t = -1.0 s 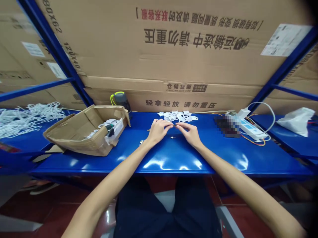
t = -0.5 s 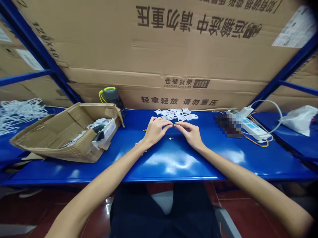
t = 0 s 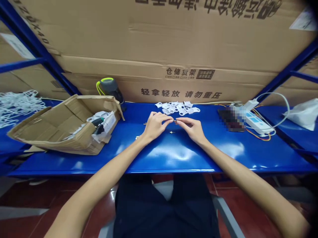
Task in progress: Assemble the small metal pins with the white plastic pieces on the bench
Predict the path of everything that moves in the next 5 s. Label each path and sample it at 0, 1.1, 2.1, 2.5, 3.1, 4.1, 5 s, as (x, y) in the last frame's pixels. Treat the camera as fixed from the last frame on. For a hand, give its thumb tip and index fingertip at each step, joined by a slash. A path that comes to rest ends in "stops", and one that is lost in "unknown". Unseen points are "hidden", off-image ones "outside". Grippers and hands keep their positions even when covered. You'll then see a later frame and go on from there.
metal pin with white piece: (175, 121) (175, 125) (172, 130) stops
small brass pin: hidden hidden (146, 124) (146, 124) (158, 127) (162, 127) (175, 120)
left hand: (173, 121)/(173, 121) (171, 126)/(172, 124) (145, 124)/(143, 126) (146, 125)/(145, 125) (156, 127)/(156, 127) (160, 125)/(160, 127) (173, 120)/(172, 120)
right hand: (178, 123)/(176, 120) (176, 126)/(175, 128) (189, 123)/(183, 121) (176, 135)/(174, 133) (178, 130)/(177, 130) (195, 128)/(194, 129) (198, 133)/(196, 130)

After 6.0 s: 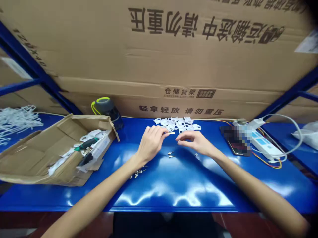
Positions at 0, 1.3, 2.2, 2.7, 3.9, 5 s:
small brass pin: (172, 133) (176, 145) (175, 147) (177, 149) (178, 156) (176, 161)
small white plastic piece: (177, 139) (179, 146) (177, 147) (179, 150) (180, 156) (177, 161)
left hand: (168, 132)/(168, 133) (173, 146)/(171, 145) (174, 149)/(173, 146) (176, 149)/(175, 150) (178, 157)/(177, 158) (177, 163)/(177, 163)
right hand: (178, 143)/(177, 141) (179, 147)/(181, 146) (178, 149)/(177, 148) (179, 150)/(181, 149) (180, 158)/(181, 160) (176, 166)/(178, 163)

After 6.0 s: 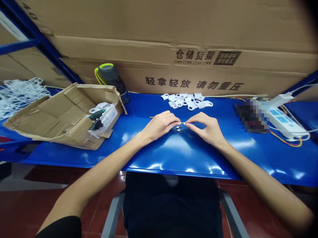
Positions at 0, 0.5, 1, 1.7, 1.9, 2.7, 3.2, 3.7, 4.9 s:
small brass pin: (152, 117) (152, 117) (152, 117) (152, 117) (153, 117) (188, 120) (185, 123) (186, 122) (188, 125)
small white plastic piece: (184, 124) (181, 124) (177, 123) stops
small white plastic piece: hidden hidden hidden (201, 121) (204, 121) (189, 122) (186, 123) (187, 122) (189, 125)
left hand: (180, 124)/(181, 124) (180, 125)/(181, 125) (171, 119)/(172, 118) (150, 111)/(152, 110) (152, 117)/(151, 116) (186, 120)/(184, 121) (184, 123)/(185, 125) (185, 124)/(185, 124) (188, 127)/(188, 126)
right hand: (187, 125)/(186, 126) (183, 124)/(182, 125) (179, 122)/(178, 124) (200, 119)/(196, 120) (205, 129)/(203, 124) (190, 124)/(189, 124) (188, 125)/(186, 124) (189, 124)/(187, 123) (193, 126)/(189, 128)

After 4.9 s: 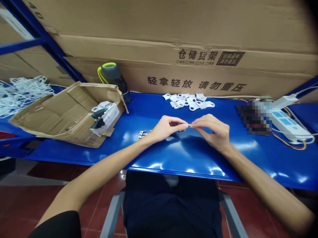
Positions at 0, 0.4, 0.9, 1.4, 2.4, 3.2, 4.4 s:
small brass pin: (189, 125) (188, 128) (188, 123) (184, 123) (180, 121) stops
small white plastic piece: (191, 125) (189, 128) (190, 123) (185, 123) (179, 121) stops
left hand: (190, 127)/(190, 126) (189, 130)/(189, 131) (186, 124)/(187, 124) (184, 124)/(185, 125) (174, 122)/(175, 121) (180, 148)/(176, 133) unknown
right hand: (194, 127)/(191, 128) (191, 132)/(187, 131) (193, 124)/(190, 123) (188, 124)/(186, 125) (182, 121)/(181, 123) (188, 149)/(194, 131) (189, 150)/(191, 134)

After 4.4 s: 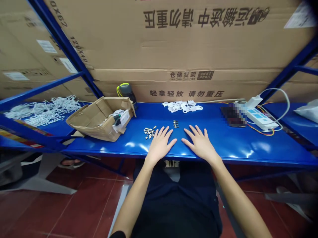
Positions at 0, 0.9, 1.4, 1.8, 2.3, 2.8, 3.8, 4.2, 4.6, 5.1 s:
right hand: (182, 139)/(184, 129) (182, 140)/(185, 129) (169, 130)/(172, 119) (159, 139)/(160, 125) (171, 144)/(168, 131) (170, 143)/(168, 135) (173, 141)/(172, 141) (190, 124)/(189, 124) (166, 126)/(162, 124) (165, 124)/(164, 125)

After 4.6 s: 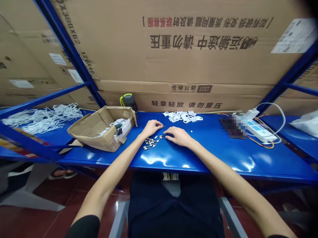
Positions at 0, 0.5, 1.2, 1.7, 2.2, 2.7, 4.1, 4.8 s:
left hand: (163, 127)/(164, 127) (165, 126)/(165, 126) (168, 133)/(169, 134) (164, 129)/(164, 129) (165, 127)/(165, 128) (167, 135)/(167, 134) (165, 129)/(165, 129) (166, 131)/(165, 131)
right hand: (167, 137)/(163, 134) (166, 134)/(166, 135) (169, 134)/(168, 132) (188, 128)/(188, 129) (164, 138)/(162, 136) (171, 134)/(171, 135) (187, 129)/(186, 126) (168, 137)/(168, 138)

